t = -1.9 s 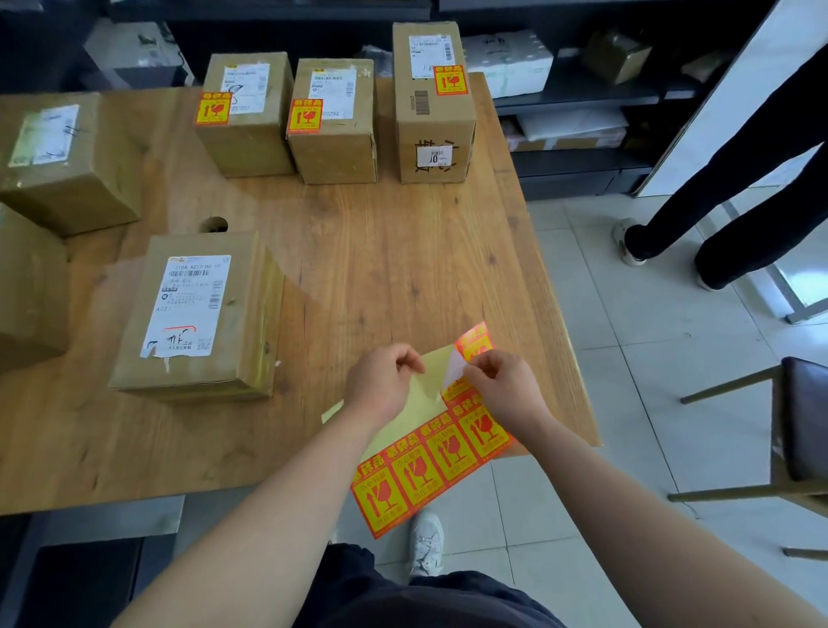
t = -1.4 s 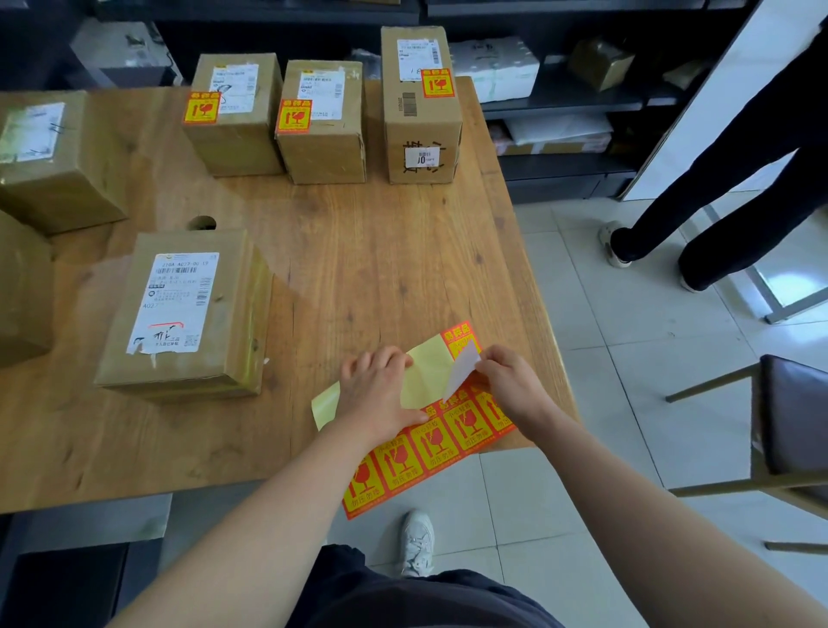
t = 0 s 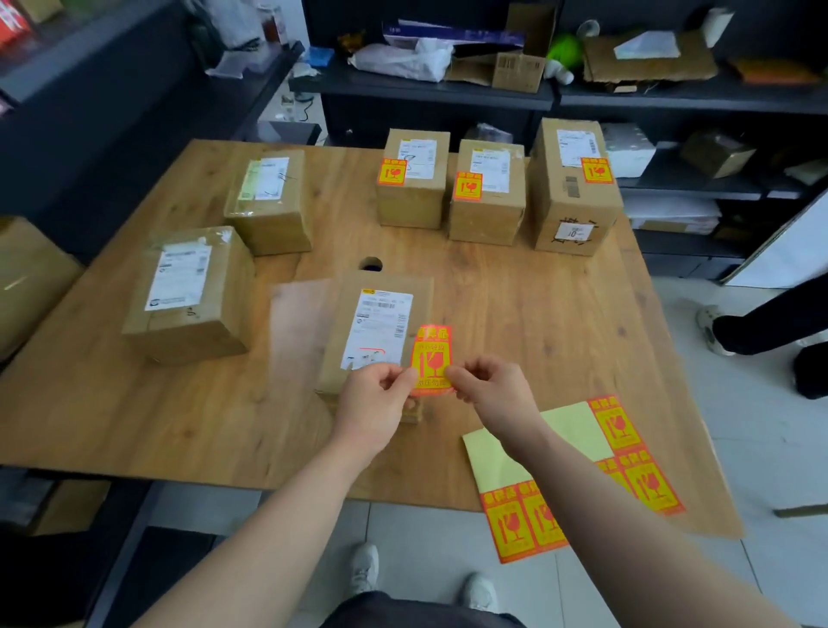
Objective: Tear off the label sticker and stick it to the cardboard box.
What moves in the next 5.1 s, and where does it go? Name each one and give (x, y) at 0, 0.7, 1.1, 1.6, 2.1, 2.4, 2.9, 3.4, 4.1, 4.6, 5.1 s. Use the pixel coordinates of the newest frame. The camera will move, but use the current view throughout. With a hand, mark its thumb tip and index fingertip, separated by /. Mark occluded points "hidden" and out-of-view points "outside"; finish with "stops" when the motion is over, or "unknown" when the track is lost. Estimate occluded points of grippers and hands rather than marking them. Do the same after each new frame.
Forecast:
red and yellow fragile sticker: (431, 359) (384, 359) (385, 368) (382, 370) (382, 370) (383, 370) (384, 371) (320, 169) stops
cardboard box with red-marked shipping label: (375, 337) (375, 337) (375, 337) (375, 337) (375, 337) (375, 337) (375, 337) (375, 337) (375, 337) (375, 318) (341, 159)
left hand: (412, 370)/(416, 384) (336, 359)/(325, 367) (333, 360)/(323, 375) (331, 363)/(317, 381) (331, 364)/(318, 377) (332, 351)/(318, 366) (335, 327)/(327, 349) (332, 350)/(329, 334) (330, 363)/(335, 324) (331, 341)/(346, 329) (301, 167)/(300, 160)
right hand: (448, 371)/(449, 382) (368, 359)/(368, 377) (362, 364)/(366, 381) (361, 366)/(365, 380) (359, 367)/(366, 375) (350, 363)/(359, 338) (354, 373)/(359, 342) (346, 378)/(346, 336) (352, 392)/(350, 351) (362, 363)/(412, 303) (343, 196)/(372, 138)

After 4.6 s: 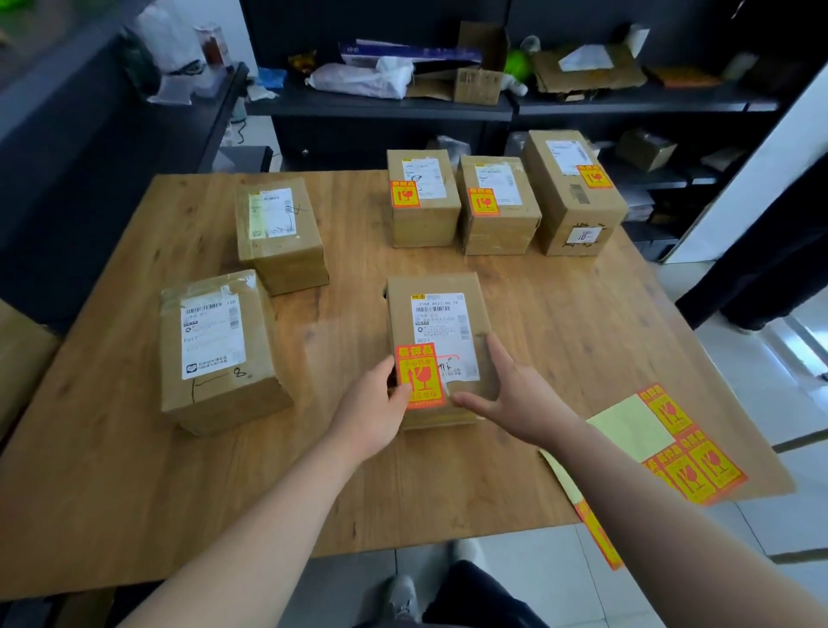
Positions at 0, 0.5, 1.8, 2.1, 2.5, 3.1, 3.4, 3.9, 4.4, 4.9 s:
yellow backing sheet of fragile stickers: (643, 460) (643, 460) (643, 460) (643, 460) (643, 460) (643, 460) (643, 460) (643, 460) (611, 477) (594, 504)
cardboard box with red-marked shipping label: (440, 347) (372, 187) (349, 194) stops
cardboard box with yellowish taped label: (281, 233) (281, 233) (283, 234) (280, 236) (268, 215) (353, 247) (421, 331) (426, 354) stops
left hand: (410, 379)/(421, 364) (341, 200)/(333, 193) (307, 214)/(274, 182) (274, 264)/(230, 235) (256, 237)/(237, 214) (341, 287)/(313, 245) (423, 384)/(394, 337) (475, 418)/(455, 376) (571, 456)/(536, 419) (576, 444)/(562, 420)
right hand: (451, 397)/(482, 327) (392, 226)/(407, 164) (327, 217)/(333, 186) (292, 253)/(302, 233) (277, 233)/(289, 218) (371, 294)/(386, 257) (448, 382)/(458, 345) (552, 417)/(549, 382) (622, 464)/(609, 436) (625, 450)/(605, 423)

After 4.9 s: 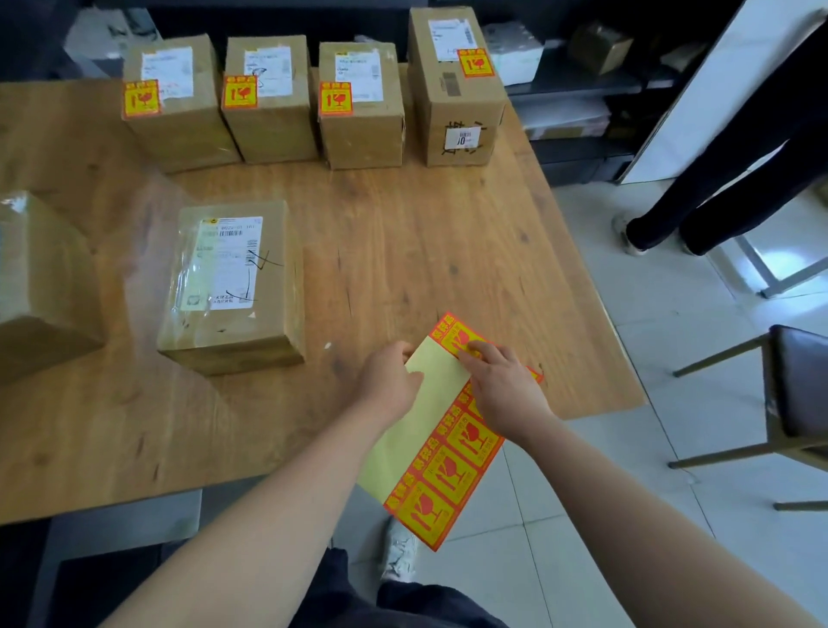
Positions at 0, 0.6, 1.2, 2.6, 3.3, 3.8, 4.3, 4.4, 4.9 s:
yellow backing sheet of fragile stickers: (442, 430) (440, 440) (423, 438) (383, 415) stops
red and yellow fragile sticker: (457, 337) (453, 326) (453, 345) (380, 334) (94, 312) (42, 308) (27, 313) (25, 314) (13, 320)
left hand: (419, 371)/(412, 347) (440, 348)/(439, 345) (414, 349)/(422, 350) (379, 327)/(378, 343) (194, 320)/(196, 331) (173, 321)/(151, 311) (174, 324)/(148, 318) (174, 325)/(147, 318) (178, 330)/(135, 328)
right hand: (470, 375)/(457, 348) (441, 348)/(438, 339) (468, 341)/(464, 351) (419, 305)/(422, 320) (244, 316)/(252, 337) (207, 307)/(216, 327) (215, 312)/(224, 326) stops

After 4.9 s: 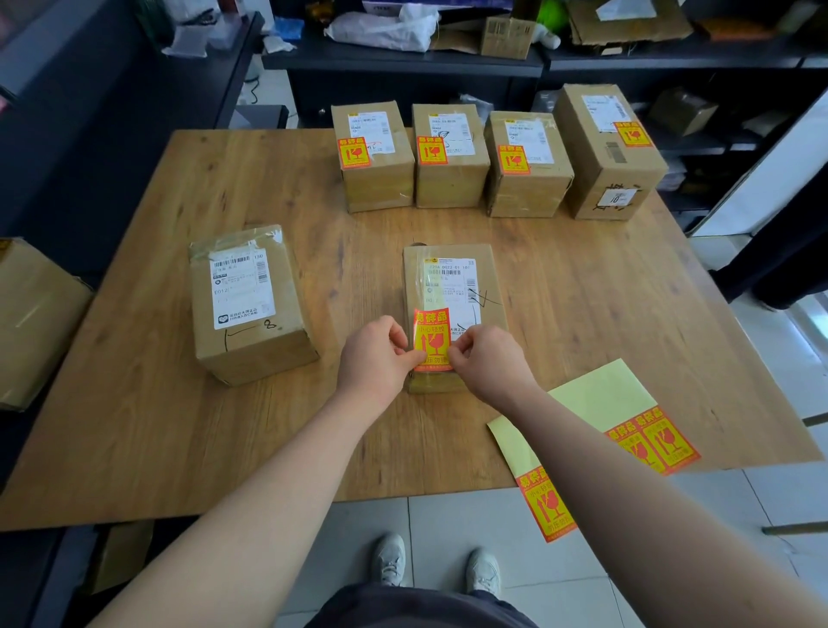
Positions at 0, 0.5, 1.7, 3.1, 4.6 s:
red and yellow fragile sticker: (432, 339) (433, 339) (254, 164) stops
cardboard box with yellowish taped label: (454, 311) (454, 311) (454, 311) (442, 277) (280, 160)
left hand: (425, 352)/(405, 348) (417, 345)/(411, 309) (408, 344)/(403, 309) (426, 317)/(425, 292) (243, 155)/(239, 147)
right hand: (454, 343)/(458, 354) (451, 349)/(443, 315) (455, 351)/(442, 308) (482, 324)/(487, 270) (287, 178)/(295, 153)

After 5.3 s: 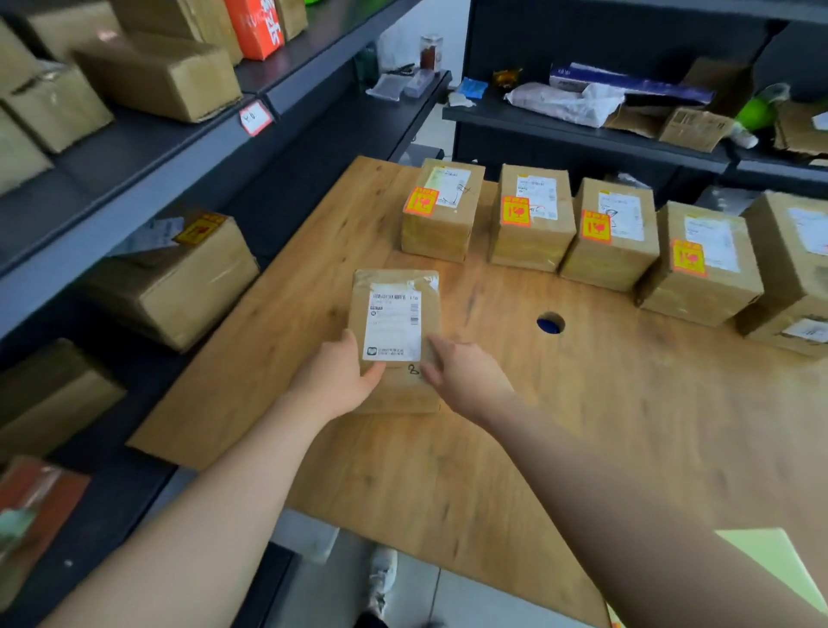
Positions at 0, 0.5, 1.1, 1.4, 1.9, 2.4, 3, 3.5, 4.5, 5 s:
yellow backing sheet of fragile stickers: (757, 563) (757, 563) (757, 563) outside (797, 596) (789, 577) (781, 577) (795, 543) (777, 541) (752, 549)
red and yellow fragile sticker: outside outside outside outside outside outside outside outside outside (731, 626)
cardboard box marked 8: (395, 339) (484, 434) (484, 444) stops
left hand: (384, 360)/(359, 341) (465, 475)/(429, 416) (628, 590)/(613, 552) outside/(618, 564) (667, 572)/(630, 531) (677, 547)/(670, 523) (659, 547)/(626, 492) (685, 544)/(677, 548) (728, 604)/(738, 625) (691, 599)/(696, 613)
right hand: (422, 359)/(432, 355) (508, 486)/(524, 480) (691, 617)/(694, 564) outside/(717, 575) (727, 595)/(726, 541) (689, 565)/(678, 512) (689, 574)/(681, 515) (714, 579)/(708, 569) (758, 620)/outside (759, 622)/outside

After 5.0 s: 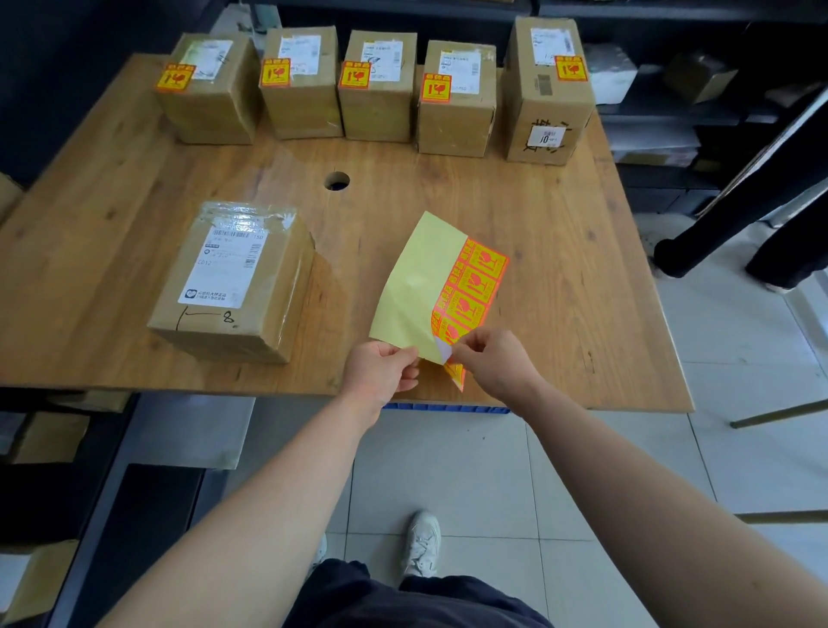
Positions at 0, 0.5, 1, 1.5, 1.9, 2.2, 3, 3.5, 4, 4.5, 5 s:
yellow backing sheet of fragile stickers: (439, 295) (444, 311) stops
red and yellow fragile sticker: (450, 363) (441, 371) (437, 372) (433, 373) (460, 376) (502, 378) (336, 304) (157, 276) (112, 277) (102, 289) (97, 284)
left hand: (414, 350)/(416, 358) (399, 356)/(377, 357) (424, 365)/(427, 349) (415, 371)/(421, 343) (402, 370)/(413, 342) (405, 369)/(414, 339) (342, 306)/(343, 313) (203, 292)/(198, 294) (169, 297)/(162, 286) (166, 311)/(162, 293) (166, 310)/(155, 296)
right hand: (457, 348)/(456, 358) (455, 357)/(455, 370) (445, 362)/(448, 379) (439, 367)/(447, 377) (482, 385)/(495, 389) (521, 380)/(528, 390) (359, 288)/(375, 319) (234, 300)/(233, 293) (202, 306)/(202, 289) (196, 313)/(195, 296) (194, 314)/(195, 290)

